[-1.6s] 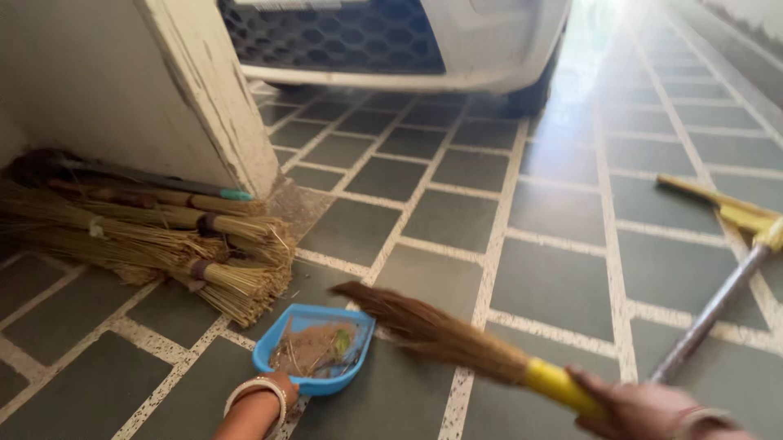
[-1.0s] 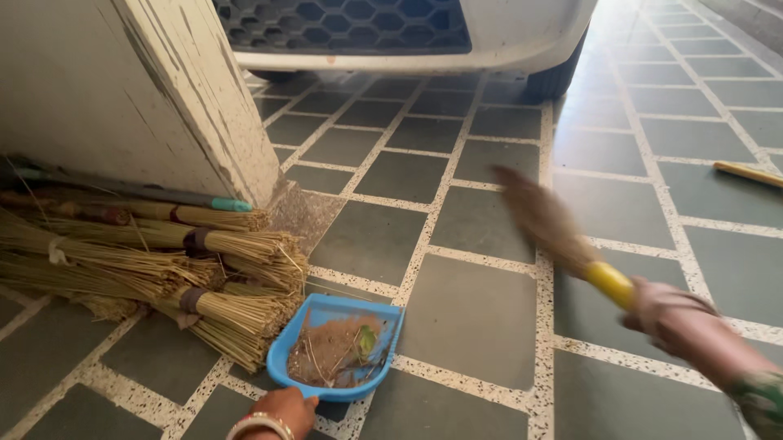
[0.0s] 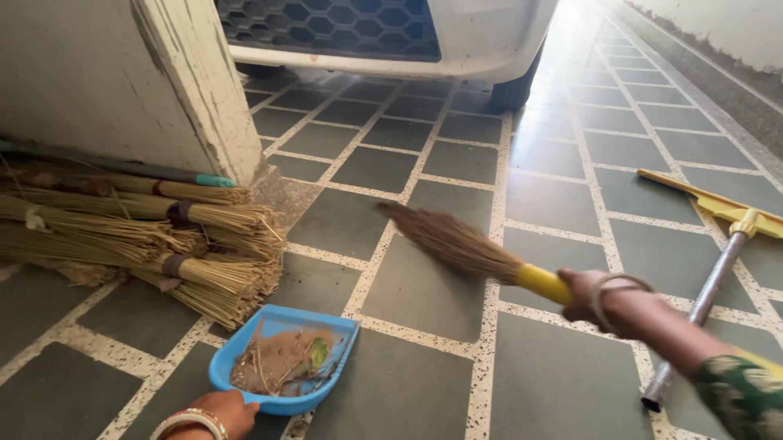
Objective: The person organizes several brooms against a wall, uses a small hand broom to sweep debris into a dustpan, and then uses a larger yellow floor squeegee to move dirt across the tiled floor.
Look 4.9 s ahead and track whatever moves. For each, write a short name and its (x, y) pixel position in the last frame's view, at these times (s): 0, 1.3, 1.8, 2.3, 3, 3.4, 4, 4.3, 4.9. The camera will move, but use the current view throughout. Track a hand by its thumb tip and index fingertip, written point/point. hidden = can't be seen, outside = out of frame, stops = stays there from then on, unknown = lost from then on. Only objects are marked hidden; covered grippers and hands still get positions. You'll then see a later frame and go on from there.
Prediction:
blue dustpan: (285, 358) (287, 349) (335, 329) (417, 325) (388, 320) stops
grass broom with yellow handle: (524, 275) (521, 348) (621, 392) (574, 300) (553, 286) stops
left hand: (255, 405)/(236, 417) (256, 393)/(236, 403) (316, 372)/(306, 384) (433, 368)/(408, 424) (459, 371)/(443, 362) outside outside outside outside/(594, 402)
right hand: (567, 307)/(554, 274) (613, 419)/(570, 347) outside/(689, 435) (608, 341)/(640, 296) outside outside outside outside outside/(657, 428)

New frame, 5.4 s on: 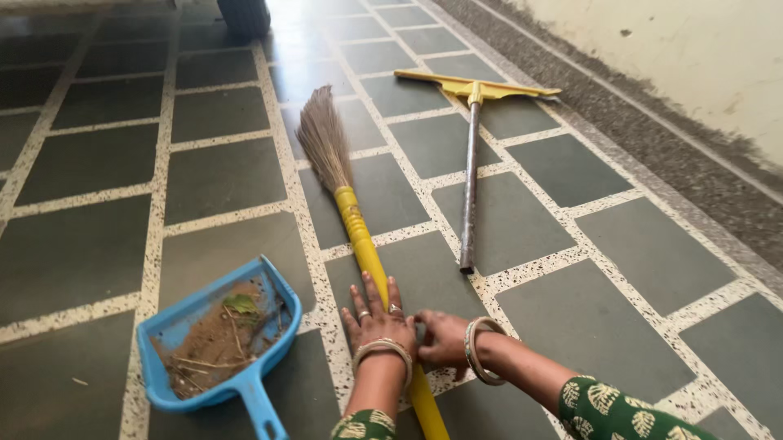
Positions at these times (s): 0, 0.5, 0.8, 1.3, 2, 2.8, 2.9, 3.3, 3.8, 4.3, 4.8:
grass broom with yellow handle: (352, 214) (335, 211) (341, 218) (352, 206) stops
yellow floor squeegee: (472, 141) (472, 141) (477, 142) (475, 135) (471, 130) (419, 86) (414, 89) (339, 104) (231, 195) outside outside
left hand: (410, 315)/(388, 275) (372, 331)/(351, 286) (390, 343)/(358, 308) (472, 248)/(449, 216) (472, 229)/(469, 257) (446, 280)/(435, 295) (451, 283)/(439, 299) (476, 308)/(466, 319) (385, 332)/(413, 320) (259, 387)/(301, 356) outside
right hand: (417, 358)/(415, 323) (384, 387)/(386, 349) (449, 233)/(442, 220) (458, 211)/(478, 200) (465, 173)/(466, 188) (432, 193)/(438, 189) (432, 198)/(437, 191) (413, 239)/(411, 222) (415, 285)/(423, 282) (395, 391)/(406, 354) outside/(292, 407)

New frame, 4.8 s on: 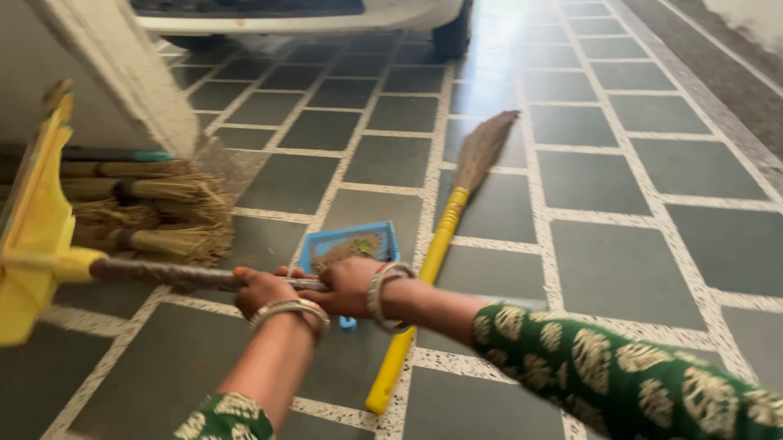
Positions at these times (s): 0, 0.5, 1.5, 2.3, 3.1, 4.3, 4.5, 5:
yellow floor squeegee: (165, 274) outside outside outside outside outside outside outside
left hand: (232, 273)/(266, 272) (45, 234)/(83, 252) outside/(5, 295) outside outside (37, 178)/(30, 177) (20, 170)/(5, 164) outside
right hand: (300, 298)/(338, 303) (120, 277)/(149, 304) (94, 288)/(118, 287) outside/(17, 337) outside/(17, 323) (5, 194)/(44, 191) outside/(25, 181) outside

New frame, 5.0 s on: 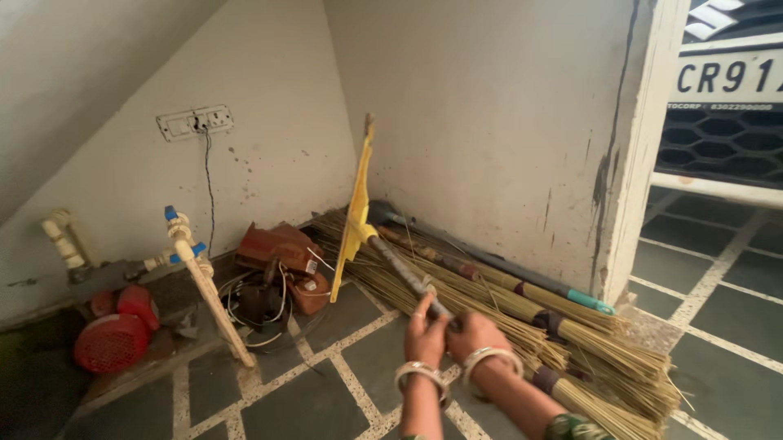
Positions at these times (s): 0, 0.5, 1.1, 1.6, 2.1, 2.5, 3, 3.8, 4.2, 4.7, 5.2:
yellow floor squeegee: (394, 263) (377, 251) (359, 250) (374, 253) (372, 247) (361, 234) (362, 249) (401, 248) (422, 248) (425, 231) (468, 242)
left hand: (445, 314)/(423, 288) (411, 299)/(414, 284) (415, 291)/(412, 279) (424, 278)/(426, 273) (415, 275)/(415, 263) (407, 274)/(400, 259) (396, 288)/(390, 277) (408, 295)/(398, 301) (438, 278)/(440, 282) (397, 259)/(412, 276) (444, 241)/(447, 253)
right hand: (444, 326)/(454, 323) (431, 298)/(435, 287) (427, 288)/(426, 280) (425, 296)/(432, 284) (413, 289)/(424, 277) (407, 281)/(412, 272) (400, 291)/(402, 282) (423, 283)/(430, 272) (471, 297)/(470, 278) (470, 260)/(470, 246) (528, 256)/(524, 246)

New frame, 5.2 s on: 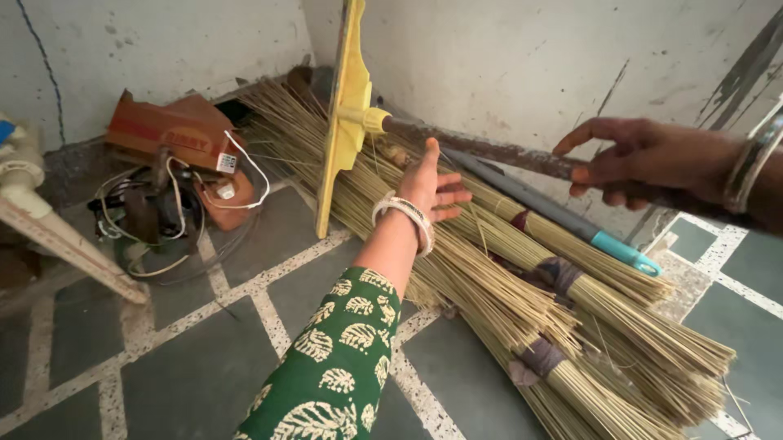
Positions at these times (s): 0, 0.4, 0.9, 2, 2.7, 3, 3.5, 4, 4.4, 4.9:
yellow floor squeegee: (471, 144) (479, 133) (469, 160) (492, 152) (323, 155) (301, 145) (302, 166) (311, 176) (318, 175) (296, 225)
stick broom with white tie: (440, 244) (440, 244) (440, 244) (440, 244) (440, 244) (440, 244) (440, 244) (440, 244) (440, 244) (381, 176)
stick broom with purple cloth band: (516, 345) (516, 345) (516, 345) (516, 345) (516, 345) (516, 345) (516, 345) (516, 345) (516, 345) (491, 308)
left hand: (431, 139)/(432, 156) (425, 136)/(436, 150) (475, 155)/(435, 139) (557, 170)/(492, 174) (377, 186)/(374, 181) (339, 208)/(344, 214) (362, 217)/(368, 217) (370, 244)/(366, 241) (400, 238)/(373, 226) (446, 249)/(434, 252)
right hand: (570, 177)/(560, 159) (601, 155)/(594, 139) (530, 212)/(526, 190) (620, 226)/(615, 205) (374, 206)/(381, 187) (349, 186)/(356, 172) (359, 211)/(362, 225) (373, 291)/(391, 281) (388, 255)/(398, 252) (446, 278)/(467, 260)

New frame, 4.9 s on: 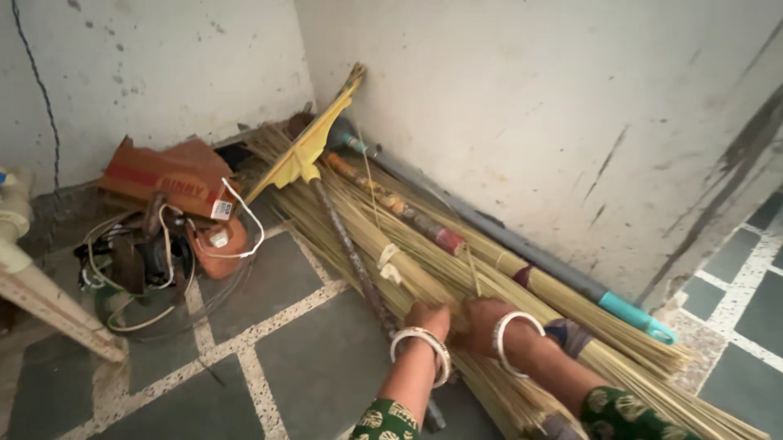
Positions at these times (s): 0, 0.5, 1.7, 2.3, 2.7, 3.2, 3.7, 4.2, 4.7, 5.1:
stick broom with white tie: (389, 263) (364, 285) (319, 310) (313, 328) (284, 346) stops
stick broom with purple cloth band: (495, 367) (453, 344) (365, 327) (348, 373) (313, 383) (316, 373) stops
short stick broom with pink cloth: (392, 324) (392, 324) (392, 324) (392, 324) (392, 324) (392, 324) (353, 305) (350, 299) (342, 306) (353, 325)
left hand: (448, 305)/(434, 305) (415, 338)/(404, 330) (337, 347)/(332, 376) (355, 401)/(310, 406) (345, 403)/(266, 405) outside/(298, 402) outside/(295, 396) outside/(293, 399) (336, 439)/(296, 399) (341, 437)/(300, 397)
right hand: (449, 342)/(471, 318) (457, 314)/(457, 318) outside/(406, 367) outside/(363, 410) outside/(334, 420) (355, 379)/(352, 347) (340, 352)/(349, 317) (371, 344)/(365, 321) (362, 357)/(349, 326) (384, 406)/(373, 352)

